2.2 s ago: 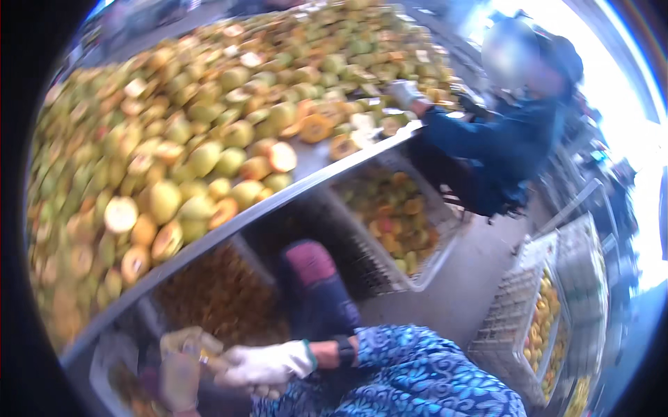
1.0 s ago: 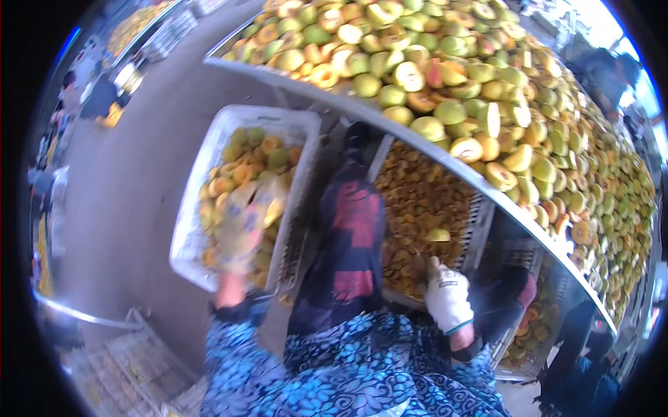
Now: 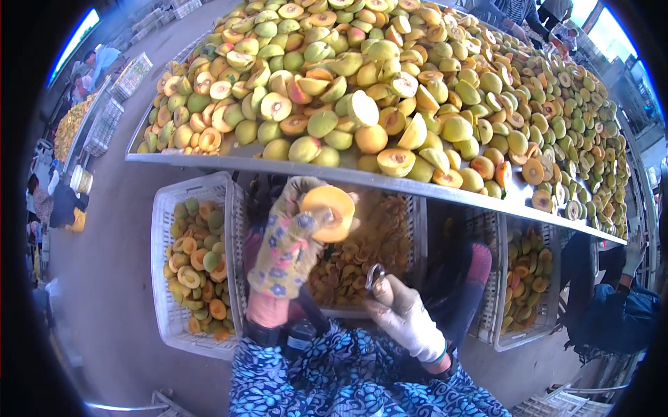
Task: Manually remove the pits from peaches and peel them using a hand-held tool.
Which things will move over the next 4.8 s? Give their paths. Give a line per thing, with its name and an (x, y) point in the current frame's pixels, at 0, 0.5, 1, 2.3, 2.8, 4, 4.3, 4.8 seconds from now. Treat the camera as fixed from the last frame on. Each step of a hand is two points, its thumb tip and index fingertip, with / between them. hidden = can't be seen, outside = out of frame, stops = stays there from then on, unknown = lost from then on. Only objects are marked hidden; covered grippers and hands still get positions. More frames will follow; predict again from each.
metal loop pitting tool with wooden handle: (380, 285) (353, 294) (358, 293) (355, 296) (352, 287) (364, 286) (375, 287) (370, 293)
orange-fleshed peach half: (328, 213) (341, 277) (354, 276) hidden hidden hidden hidden hidden
pale yellow peach half: (363, 108) (363, 108) (363, 108) (363, 108) (370, 102) (365, 273) (393, 262) (283, 259)
left hand: (328, 209)/(324, 183) (318, 257)/(348, 248) (332, 253)/(360, 265) (165, 245)/(156, 235) (369, 121)/(361, 91) (333, 249)/(361, 245) (368, 241)/(384, 248) (405, 266)/(393, 270)
right hand: (368, 303)/(375, 297) (340, 308)/(349, 296) (348, 310)/(347, 301) (352, 316)/(356, 303) (354, 302)/(352, 293) (355, 307)/(357, 287) (363, 300)/(363, 302) (370, 317)/(362, 325)

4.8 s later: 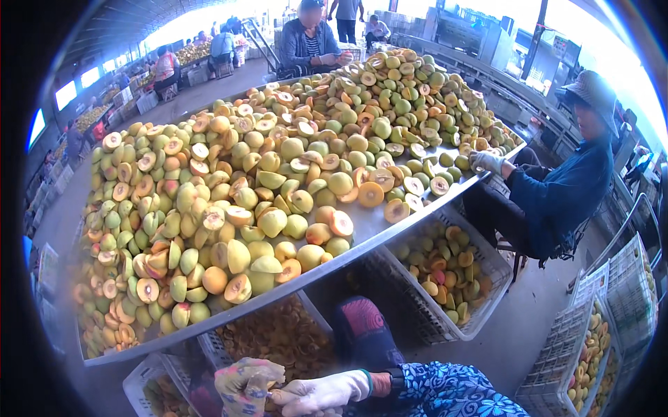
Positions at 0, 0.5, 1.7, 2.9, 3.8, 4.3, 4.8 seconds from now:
metal loop pitting tool with wooden handle: (278, 395) (286, 380) (256, 399) (262, 397) (279, 366) (283, 384) (273, 357)
pale yellow peach half: (204, 403) (171, 416) hidden hidden hidden hidden hidden
green peach half with red blush: (181, 315) (181, 315) (192, 393) (241, 397) (269, 357) (269, 370) (252, 345)
left hand: (253, 377)/(269, 376) (149, 406)/(159, 398) (167, 387)/(189, 362) (252, 393)/(240, 381) (275, 363)/(268, 353) (270, 356)/(283, 363) (195, 351)/(225, 328)
right hand: (288, 412)/outside (298, 397)/(293, 385) outside/(267, 403) (271, 412)/(271, 405) (277, 389)/(272, 383) (288, 400)/(296, 405) (274, 371)/(288, 380)

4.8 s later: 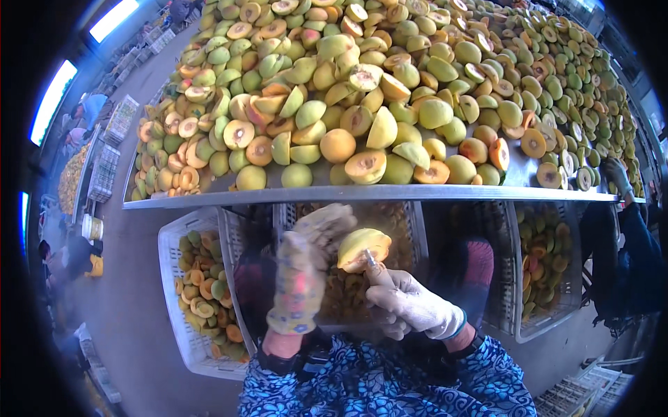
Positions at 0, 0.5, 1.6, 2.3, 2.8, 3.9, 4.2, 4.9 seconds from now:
metal loop pitting tool with wooden handle: (377, 272) (367, 305) (310, 320) (367, 310) (342, 299) (339, 321) (335, 311) (344, 321)
green peach half with red blush: (363, 248) (370, 286) (301, 301) hidden hidden hidden hidden hidden
yellow-orange peach half: (260, 150) (260, 150) (260, 150) (260, 150) (244, 144) (317, 309) (314, 302) hidden
left hand: (287, 232)/(337, 214) (361, 265)/(372, 269) (279, 253)/(319, 281) (216, 181)/(206, 164) (248, 144)/(238, 132) (282, 284)/(323, 281) (283, 286)/(319, 277) (341, 287)/(347, 290)
right hand: (370, 290)/(377, 305) (362, 324)/(374, 338) (315, 337)/(330, 351) (371, 324)/(376, 309) (352, 319)/(355, 306) (331, 341)/(335, 325) (328, 335)/(325, 316) (339, 341)/(337, 342)

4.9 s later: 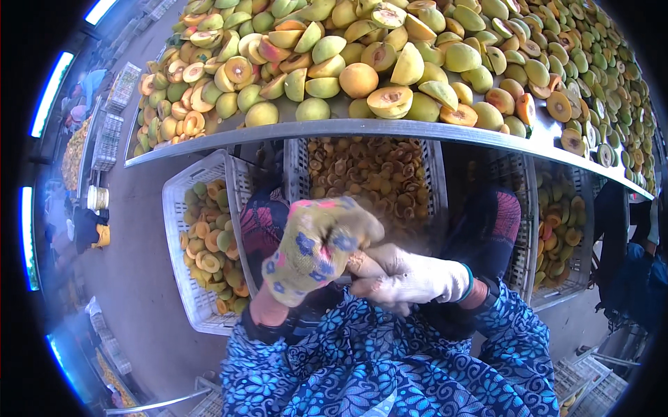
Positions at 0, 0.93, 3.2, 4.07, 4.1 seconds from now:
metal loop pitting tool with wooden handle: (360, 264) (359, 261) (386, 240) (366, 247) (373, 247)
orange-fleshed peach half: hidden hidden (401, 217) (190, 251) (194, 254)
left hand: (363, 219)/(368, 225) (194, 242)/(184, 224) (390, 173)/(403, 195) (175, 235)/(174, 228) (174, 236)/(172, 230)
right hand: (354, 286)/(351, 288) (365, 278)/(369, 266) (380, 265)/(374, 268) (372, 262)/(375, 253) (366, 263)/(370, 251)

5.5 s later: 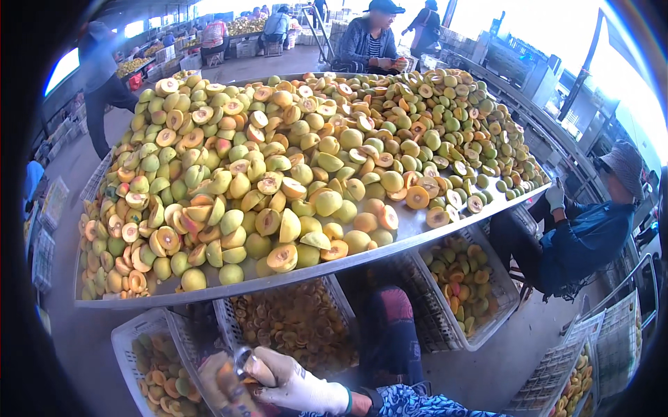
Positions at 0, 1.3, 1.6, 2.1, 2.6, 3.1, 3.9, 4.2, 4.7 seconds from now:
metal loop pitting tool with wooden handle: (254, 367) (328, 289) (282, 330) (288, 382) (282, 381) (283, 375) (301, 369) (280, 392) (268, 367)
yellow peach half: (229, 377) (310, 315) (273, 364) (258, 374) (258, 373) (266, 367) (263, 379) (263, 378) (260, 373)
left hand: (211, 371)/(207, 359) (309, 344)/(316, 320) (263, 351)/(267, 330) (215, 366)/(246, 347) (231, 368)/(255, 352) (242, 352)/(264, 351) (231, 375)/(246, 351) (252, 378)/(255, 355) (236, 358)/(251, 348)
right hand: (257, 381)/(253, 362) (325, 306)/(310, 307) (277, 355)/(269, 340) (294, 398)/(288, 377) (284, 399)/(279, 380) (290, 392)/(289, 375) (296, 392)/(292, 372) (283, 401)/(261, 377) (285, 392)/(262, 367)

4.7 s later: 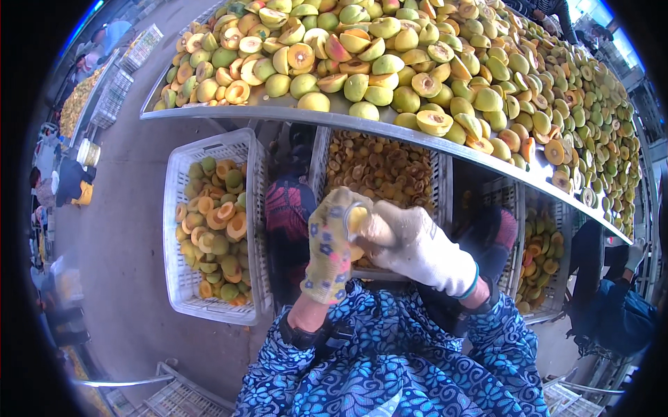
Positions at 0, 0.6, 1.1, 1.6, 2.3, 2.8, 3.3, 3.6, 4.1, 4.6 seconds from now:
metal loop pitting tool with wooden handle: (371, 225) (373, 240) (371, 247) (378, 247) (372, 245) (355, 267) (378, 238) (382, 255) (414, 232) (441, 187)
yellow peach half: (356, 229) (354, 227) (368, 224) (370, 224) (381, 220) (367, 246) (203, 252) hidden hidden hidden
yellow peach half with pit: (433, 122) (433, 122) (433, 122) (433, 122) (433, 122) (433, 122) (433, 122) (433, 122) (443, 127) (401, 214)
left hand: (340, 199)/(358, 197) (328, 201)/(363, 198) (372, 202)/(377, 209) (374, 207)/(389, 205) (387, 210)/(395, 207) (369, 240)/(382, 236) (212, 256)/(199, 233) (208, 162)/(226, 132) (447, 139)/(440, 113) (372, 207)/(383, 171)
right hand: (373, 263)/(363, 223) (363, 263)/(376, 250) (366, 265)/(367, 252) (374, 274)/(368, 278) (378, 257)/(382, 276) (356, 284)/(366, 302) (385, 251)/(395, 244) (383, 273)/(395, 262) (402, 250)/(407, 238) (423, 201)/(418, 216)

